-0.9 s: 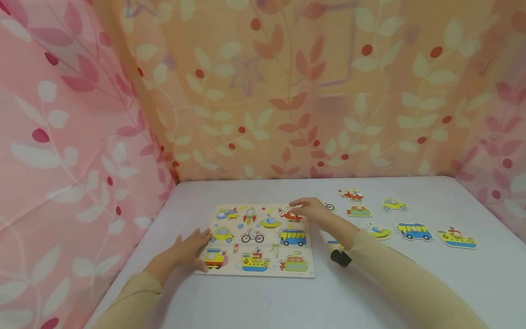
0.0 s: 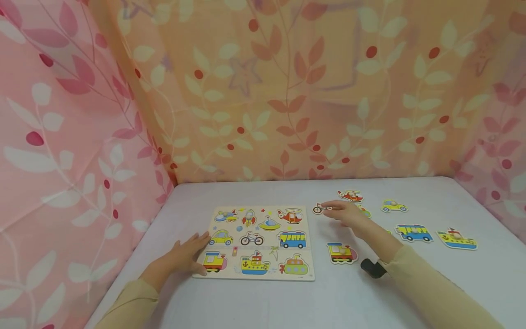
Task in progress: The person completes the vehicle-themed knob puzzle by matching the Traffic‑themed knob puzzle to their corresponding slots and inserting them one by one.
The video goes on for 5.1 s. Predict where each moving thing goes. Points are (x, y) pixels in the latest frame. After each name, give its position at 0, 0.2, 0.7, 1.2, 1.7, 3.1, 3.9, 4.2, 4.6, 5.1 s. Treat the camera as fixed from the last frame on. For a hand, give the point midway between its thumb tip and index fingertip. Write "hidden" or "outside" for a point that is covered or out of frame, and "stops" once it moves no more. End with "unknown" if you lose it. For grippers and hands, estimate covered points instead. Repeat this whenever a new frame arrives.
yellow and blue UFO puzzle piece: (377, 235) (377, 235) (377, 235) (377, 235) (377, 235) (379, 234) (376, 231) (371, 227) (364, 224) (356, 223)
right hand: (321, 210) (325, 211) (338, 212) (354, 216) (369, 222) (378, 232) (376, 230) (372, 227) (364, 224) (354, 225)

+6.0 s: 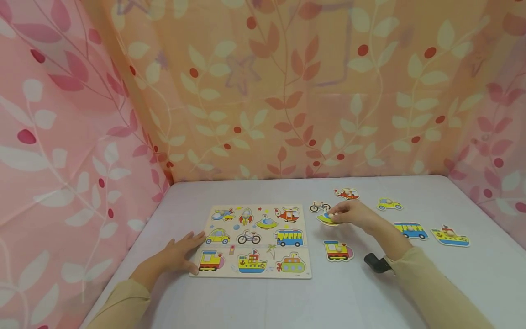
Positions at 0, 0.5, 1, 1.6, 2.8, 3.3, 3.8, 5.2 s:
yellow and blue UFO puzzle piece: (330, 218) (319, 217) (309, 216) (293, 216) (274, 219) (268, 221) stops
right hand: (328, 218) (317, 216) (306, 216) (293, 216) (274, 219) (267, 221) (265, 223) (323, 204)

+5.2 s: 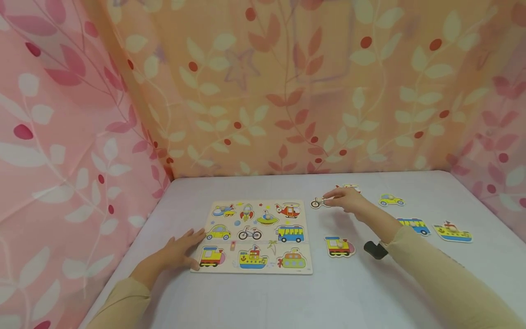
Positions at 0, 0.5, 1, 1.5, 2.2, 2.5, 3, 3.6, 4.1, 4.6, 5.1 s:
red helicopter puzzle piece: (349, 188) (349, 188) (349, 188) (349, 188) (348, 190) (348, 191) (349, 190) (350, 190) (349, 193) (341, 197) (328, 199)
right hand: (324, 201) (347, 189) (352, 187) (350, 190) (350, 189) (350, 189) (350, 188) (351, 187) (349, 191) (340, 193) (327, 196)

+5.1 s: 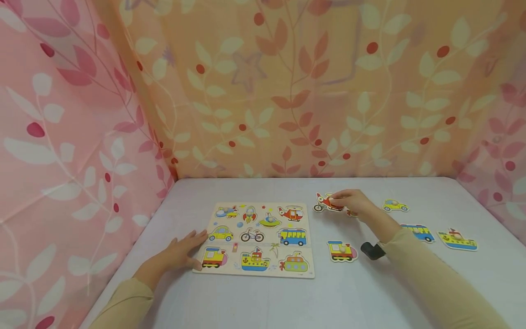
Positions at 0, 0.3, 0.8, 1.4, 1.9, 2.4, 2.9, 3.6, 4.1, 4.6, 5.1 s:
red helicopter puzzle piece: (331, 202) (324, 203) (314, 205) (304, 207) (298, 211) (293, 213) stops
right hand: (330, 200) (323, 202) (313, 203) (304, 205) (298, 209) (291, 211) (289, 211) (290, 213) (308, 203) (334, 202) (348, 204)

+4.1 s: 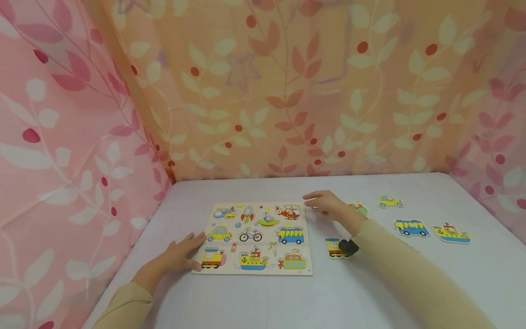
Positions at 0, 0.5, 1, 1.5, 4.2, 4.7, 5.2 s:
right hand: (304, 201) (330, 200) (344, 201) (362, 201) unknown

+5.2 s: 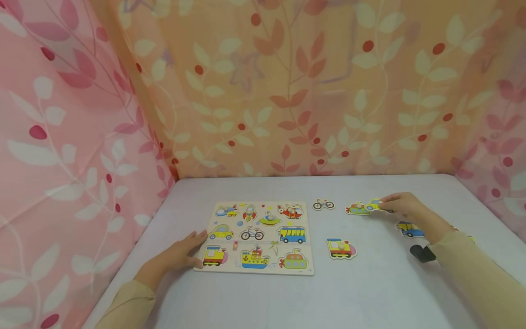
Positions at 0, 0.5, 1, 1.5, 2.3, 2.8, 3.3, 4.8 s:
yellow car puzzle piece: hidden (363, 208) (349, 209) (333, 211) (306, 214) (290, 216) (277, 219) (240, 229)

